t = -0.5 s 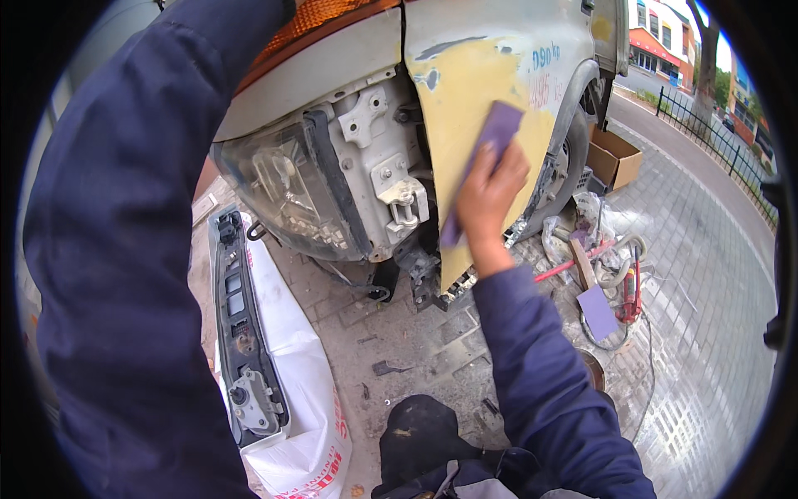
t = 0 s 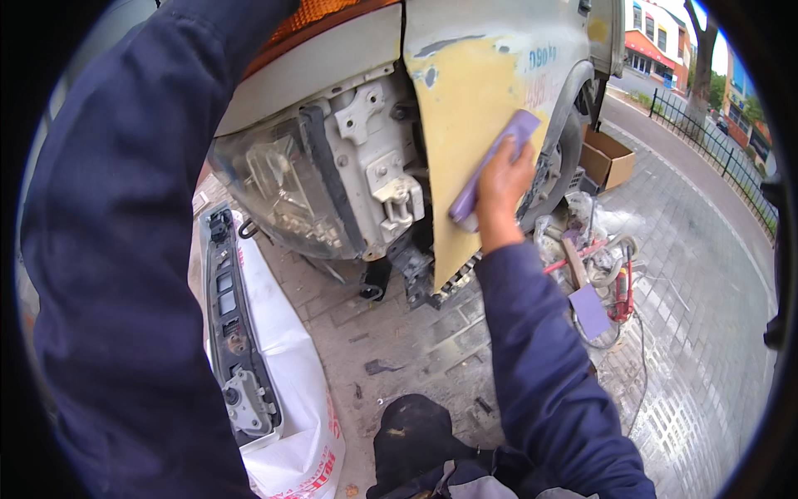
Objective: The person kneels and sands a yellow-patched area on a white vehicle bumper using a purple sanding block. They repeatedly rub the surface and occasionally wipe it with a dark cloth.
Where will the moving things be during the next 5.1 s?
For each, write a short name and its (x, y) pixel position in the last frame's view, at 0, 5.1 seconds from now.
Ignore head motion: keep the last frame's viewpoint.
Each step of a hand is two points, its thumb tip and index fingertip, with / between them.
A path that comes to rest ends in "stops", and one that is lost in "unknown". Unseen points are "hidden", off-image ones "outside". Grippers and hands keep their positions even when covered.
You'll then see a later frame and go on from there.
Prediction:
purple sanding block: (494, 167) (521, 275)
right hand: (505, 138)/(508, 140) (526, 245)/(532, 237)

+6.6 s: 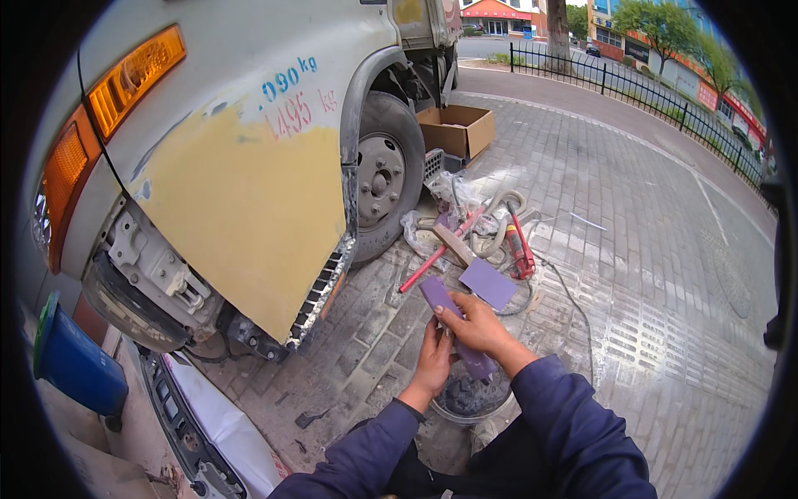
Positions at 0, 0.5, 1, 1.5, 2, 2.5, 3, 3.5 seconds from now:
purple sanding block: (455, 327) (435, 321) (443, 332) (448, 336) (464, 336) (486, 330) (487, 330) (472, 316)
dark cloth: (466, 394) (466, 394) (466, 394) (466, 394) (466, 394) (472, 387) (486, 401) (363, 326)
left hand: (443, 325)/(445, 312) (420, 319)/(433, 307) (430, 331)/(440, 316) (446, 342)/(444, 317) (464, 345)/(451, 317) (475, 399)/(469, 379) (479, 414)/(483, 401) (358, 327)/(387, 306)
right hand: (443, 307)/(447, 298) (446, 325)/(444, 314) (445, 327)/(446, 305) (446, 317)/(443, 297) (449, 313)/(456, 292) (470, 313)/(484, 286) (471, 311)/(481, 286) (459, 285)/(468, 269)

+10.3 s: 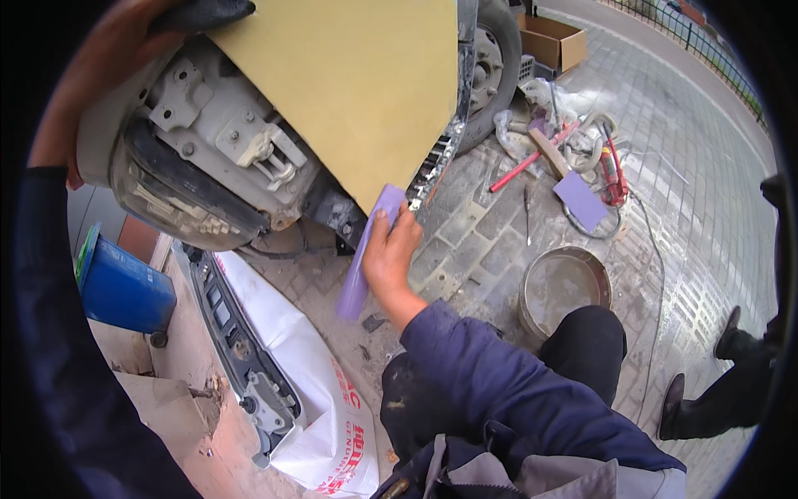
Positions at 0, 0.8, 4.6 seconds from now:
purple sanding block: (369, 251) (370, 240) (373, 210)
right hand: (387, 203)/(410, 189) (388, 191)/(411, 176) (385, 179)/(411, 162)

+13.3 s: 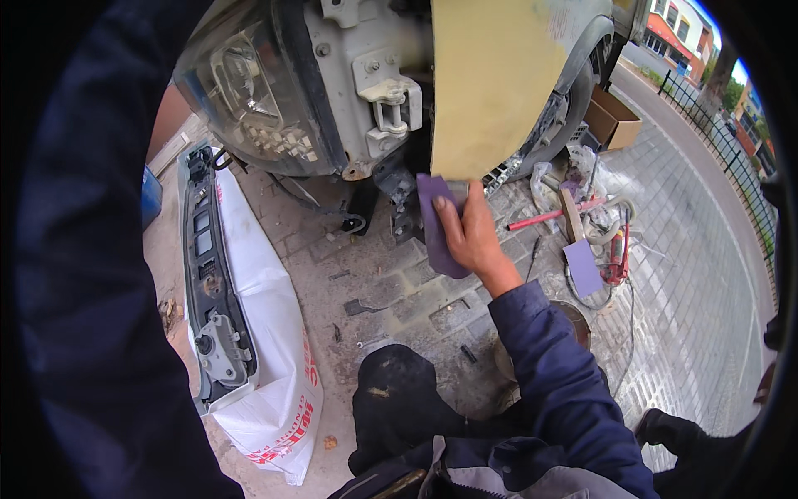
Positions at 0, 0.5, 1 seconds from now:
purple sanding block: (440, 225) (435, 181) (438, 154)
right hand: (437, 184)/(453, 159) (440, 172)/(458, 153) (445, 124)/(471, 114)

